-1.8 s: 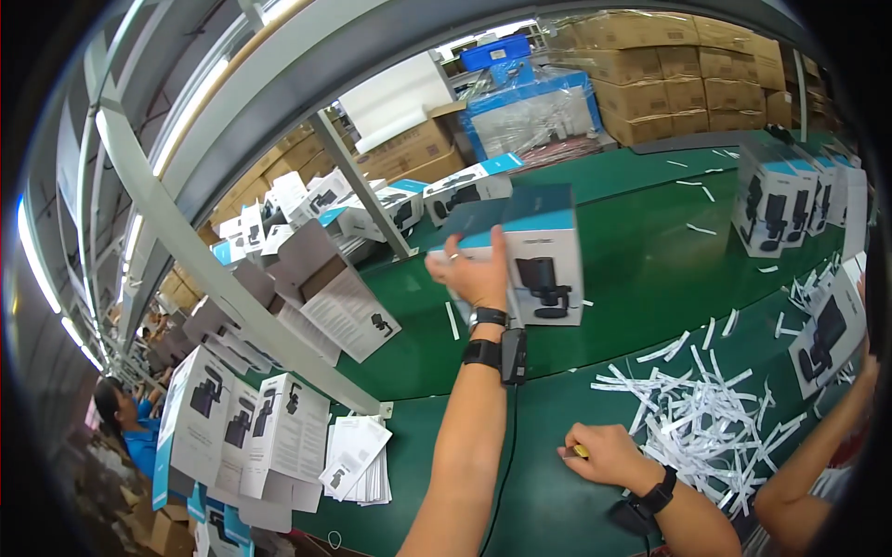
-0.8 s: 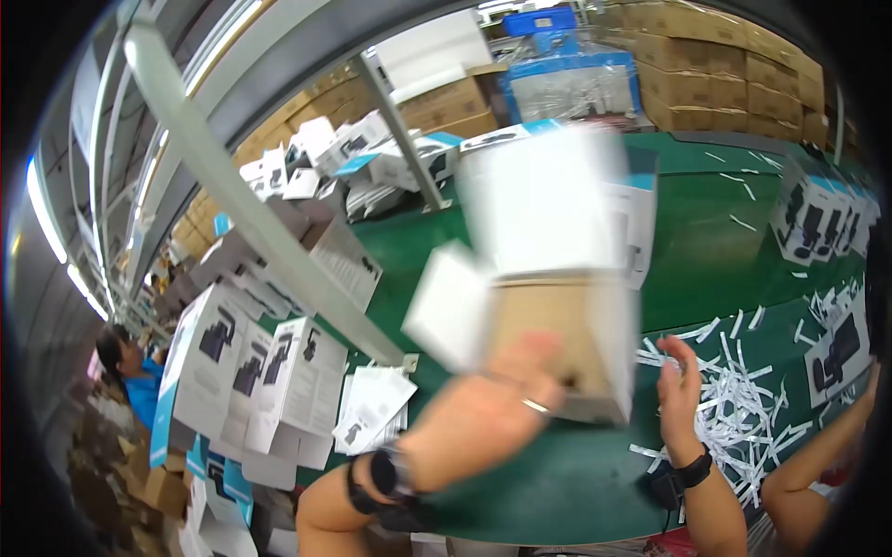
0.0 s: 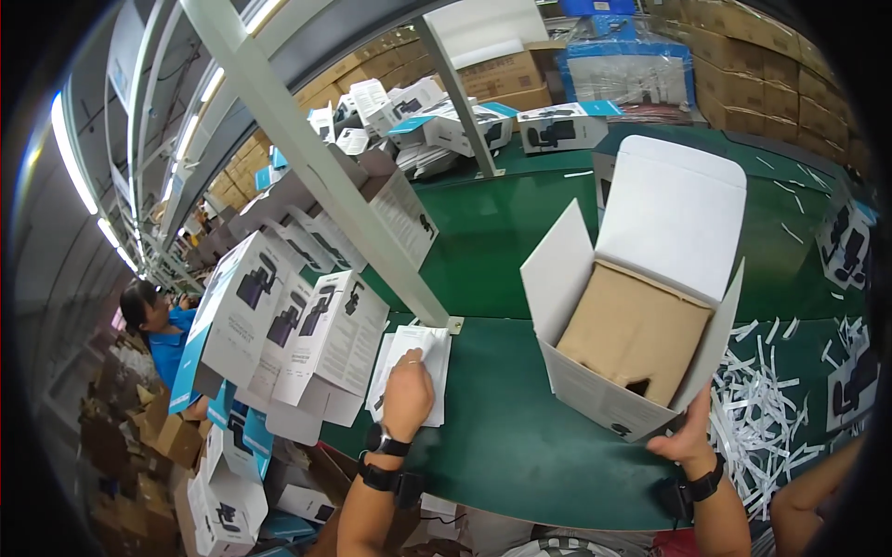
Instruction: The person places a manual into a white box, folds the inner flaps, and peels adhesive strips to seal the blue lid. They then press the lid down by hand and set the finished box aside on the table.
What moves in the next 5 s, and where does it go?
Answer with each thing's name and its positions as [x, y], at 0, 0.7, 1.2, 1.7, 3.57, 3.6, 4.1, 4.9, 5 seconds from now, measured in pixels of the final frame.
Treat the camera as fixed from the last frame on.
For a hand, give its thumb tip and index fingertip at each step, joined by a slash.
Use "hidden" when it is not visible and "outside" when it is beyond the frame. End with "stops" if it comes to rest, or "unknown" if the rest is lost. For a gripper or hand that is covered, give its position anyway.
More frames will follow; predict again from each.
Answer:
white microphone box with blue lid: [630, 334] [612, 351] [645, 354] [633, 355] [591, 344] [590, 343] [579, 349] [550, 340] [544, 341]
yellow utility knife: hidden hidden hidden [728, 316] hidden hidden hidden [528, 340] [532, 324]
white paper manual: [415, 365] [481, 295] hidden hidden hidden hidden hidden hidden hidden
white adhesive backing strip: hidden hidden hidden [692, 370] [658, 360] [659, 357] hidden hidden hidden
white adhesive backing strip: hidden hidden hidden [522, 367] [522, 367] [522, 367] [522, 367] [519, 387] [517, 384]
left hand: [423, 370]/[412, 352] [477, 341]/[391, 272] [589, 421]/[574, 340] [654, 442]/[641, 383] [628, 427]/[611, 365] [626, 427]/[609, 365] [627, 431]/[609, 375] [618, 433]/[600, 385] [615, 431]/[595, 385]
right hand: [652, 436]/[691, 349] [632, 452]/[676, 346] [689, 441]/[704, 359] [704, 316]/[709, 305] [676, 328]/[669, 321] [683, 325]/[679, 318] [655, 355]/[663, 333] [511, 347]/[519, 333] [508, 341]/[515, 327]

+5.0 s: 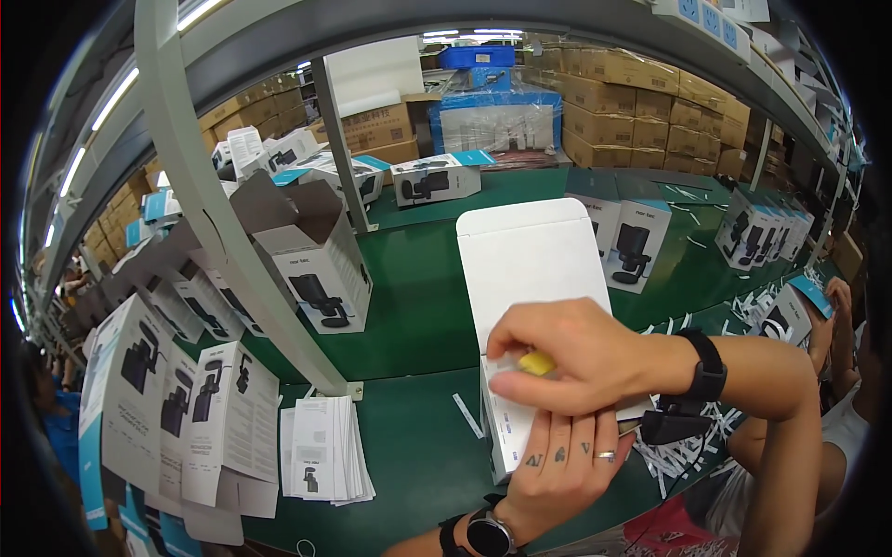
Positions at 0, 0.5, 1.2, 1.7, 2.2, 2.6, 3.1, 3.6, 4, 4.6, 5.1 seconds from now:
white microphone box with blue lid: [551, 376] [563, 381] [573, 431] [562, 456] [515, 442] [508, 436] [559, 395] [543, 372] [566, 374] [602, 377] [597, 262]
yellow utility knife: [532, 363] [555, 374] [600, 395] [597, 386] [594, 377] [591, 369] [616, 412] [629, 436] [619, 433] [607, 429] hidden
white adhesive backing strip: [505, 429] [648, 318] hidden hidden hidden hidden hidden hidden hidden hidden hidden
white adhesive backing strip: hidden hidden [560, 448] [560, 448] [527, 448] hidden hidden hidden hidden hidden hidden
left hand: [625, 432]/[597, 401] [612, 443]/[595, 401] [532, 455]/[536, 438] [525, 465]/[529, 452] [502, 455]/[507, 441] [467, 436]/[449, 398] [495, 450]/[486, 432] [534, 453]/[533, 413] [553, 440]/[556, 406] [486, 383]/[477, 332] [585, 239]/[566, 215]
right hand: [510, 387]/[512, 370] [669, 299]/[659, 278] [584, 429]/[565, 394] [493, 425]/[493, 403] [473, 431]/[472, 411] [561, 413]/[575, 372] [594, 435]/[599, 390] [574, 443]/[586, 404] [575, 437]/[582, 420] [590, 401]/[598, 383] [561, 396]/[559, 388]

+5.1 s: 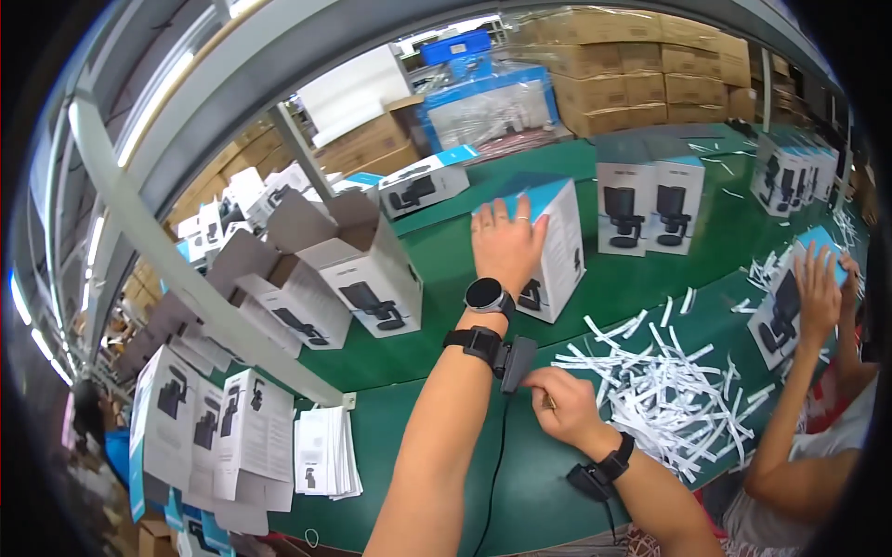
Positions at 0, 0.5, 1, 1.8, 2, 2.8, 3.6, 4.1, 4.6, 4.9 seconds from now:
white microphone box with blue lid: [371, 274] [365, 279] [463, 331] [495, 380] [516, 350] [468, 395] [470, 386] [459, 399] stops
yellow utility knife: hidden hidden hidden hidden hidden hidden hidden hidden [471, 344] [469, 382]
white paper manual: [321, 450] [321, 450] [321, 450] [321, 450] [315, 452] [294, 397] [344, 441] hidden hidden hidden
left hand: [541, 223]/[517, 202] [354, 264]/[346, 248] [354, 400]/[371, 381] [335, 453]/[295, 424] [337, 460]/[311, 448] [296, 433]/[252, 379] [306, 435]/[261, 387] [429, 469]/[382, 410] [448, 474]/[398, 422] [437, 463]/[384, 415]
right hand: [532, 395]/[526, 388] [516, 417]/[507, 409] [542, 386]/[545, 356] [506, 476]/[502, 409] [528, 461]/[521, 405] [505, 481]/[508, 381] [522, 453]/[508, 377] [483, 472]/[450, 434] [451, 348]/[462, 339] [443, 376]/[456, 369]

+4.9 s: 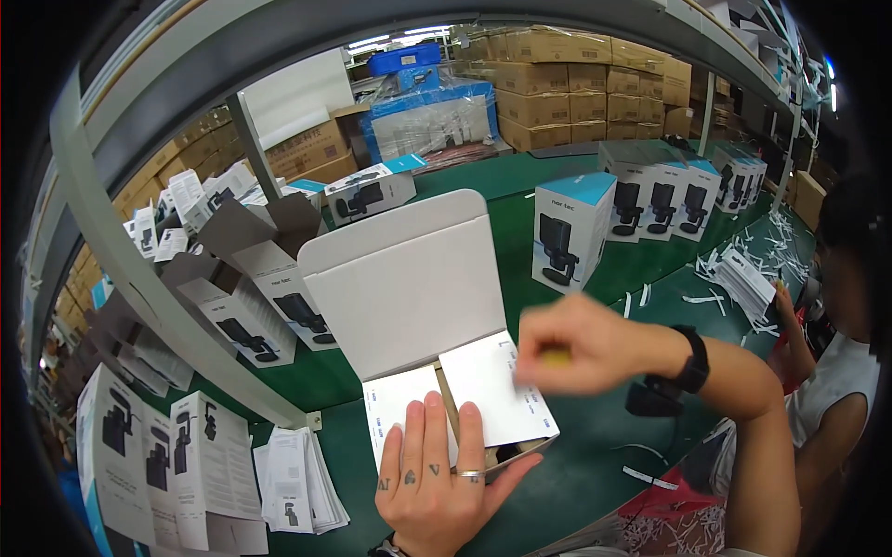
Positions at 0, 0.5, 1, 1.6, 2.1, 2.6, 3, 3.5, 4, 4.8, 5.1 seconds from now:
white microphone box with blue lid: [453, 400] [461, 403] [459, 404] [433, 410] [399, 423] [388, 425] [400, 416] [371, 433] [334, 474] [308, 480] [287, 488]
yellow utility knife: [551, 355] [557, 330] [551, 329] [467, 360] [388, 385] [380, 393] [356, 420] [515, 286] [347, 453] [297, 480] [604, 363]
white adhesive backing strip: [527, 386] [527, 386] [538, 396] [509, 352] hidden hidden hidden hidden hidden hidden hidden
white adhesive backing strip: [376, 422] [376, 422] [376, 422] [376, 422] [376, 422] [376, 422] [367, 455] hidden hidden hidden hidden
white adhesive backing strip: hidden hidden hidden hidden hidden hidden hidden hidden [376, 473] [325, 484] [572, 392]
left hand: [526, 453]/[467, 408] [536, 458]/[477, 412] [528, 462]/[472, 413] [513, 465]/[455, 423] [504, 473]/[456, 440] [493, 477]/[447, 448] [481, 482]/[435, 454] [447, 501]/[408, 459] [362, 486]/[351, 465] [353, 493]/[334, 466] [322, 473]/[296, 445]
right hand: [521, 353]/[532, 344] [530, 341]/[543, 334] [517, 354]/[533, 335] [545, 354]/[536, 338] [381, 390]/[378, 380] [370, 396]/[368, 385] [350, 434]/[344, 416] [494, 341]/[479, 316] [345, 478]/[325, 452] [302, 489]/[294, 471] [555, 360]/[570, 320]

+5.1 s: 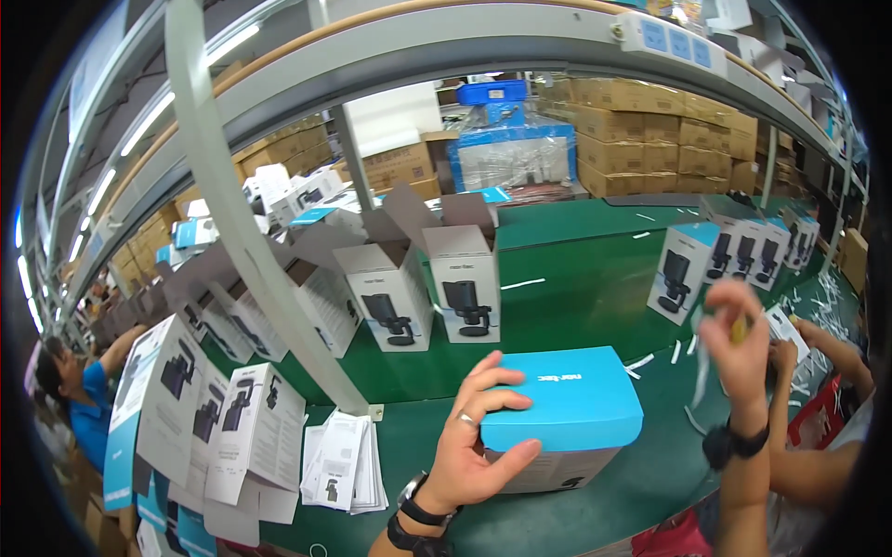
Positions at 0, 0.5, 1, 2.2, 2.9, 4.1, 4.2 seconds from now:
white microphone box with blue lid: [560, 415] [549, 409] [550, 408] [570, 347] [597, 266] stops
white microphone box with blue lid: [387, 292] [387, 292] [387, 292] [387, 292] [419, 287] [544, 372] [548, 370]
yellow utility knife: [739, 327] [647, 416] hidden [679, 382] [647, 360] hidden hidden
white paper manual: [339, 458] [339, 458] [339, 458] [339, 458] hidden [315, 448] [318, 445]
left hand: [526, 428]/[506, 400] [527, 450]/[535, 427] [530, 461]/[540, 433] [564, 351]/[549, 298] [415, 279]/[365, 260] [330, 459]/[308, 452] [329, 460]/[310, 457]
right hand: [711, 327]/[719, 301] [615, 428]/[613, 401] [609, 453]/[614, 421] [637, 376]/[637, 368] [633, 349]/[637, 347] [611, 394]/[594, 324] [610, 393]/[594, 325]

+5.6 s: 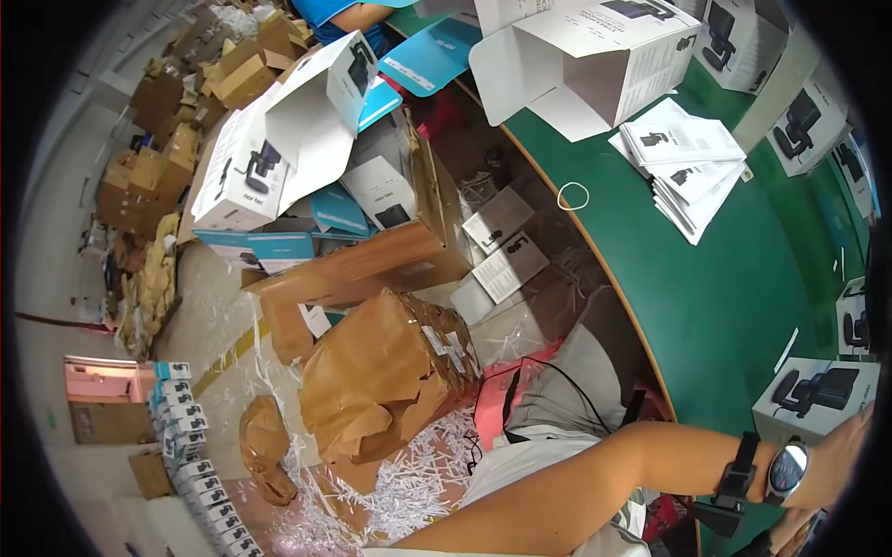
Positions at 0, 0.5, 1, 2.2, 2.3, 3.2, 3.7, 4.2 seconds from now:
white adhesive backing strip: hidden hidden [847, 344] [847, 344] [847, 344] [842, 321] hidden hidden

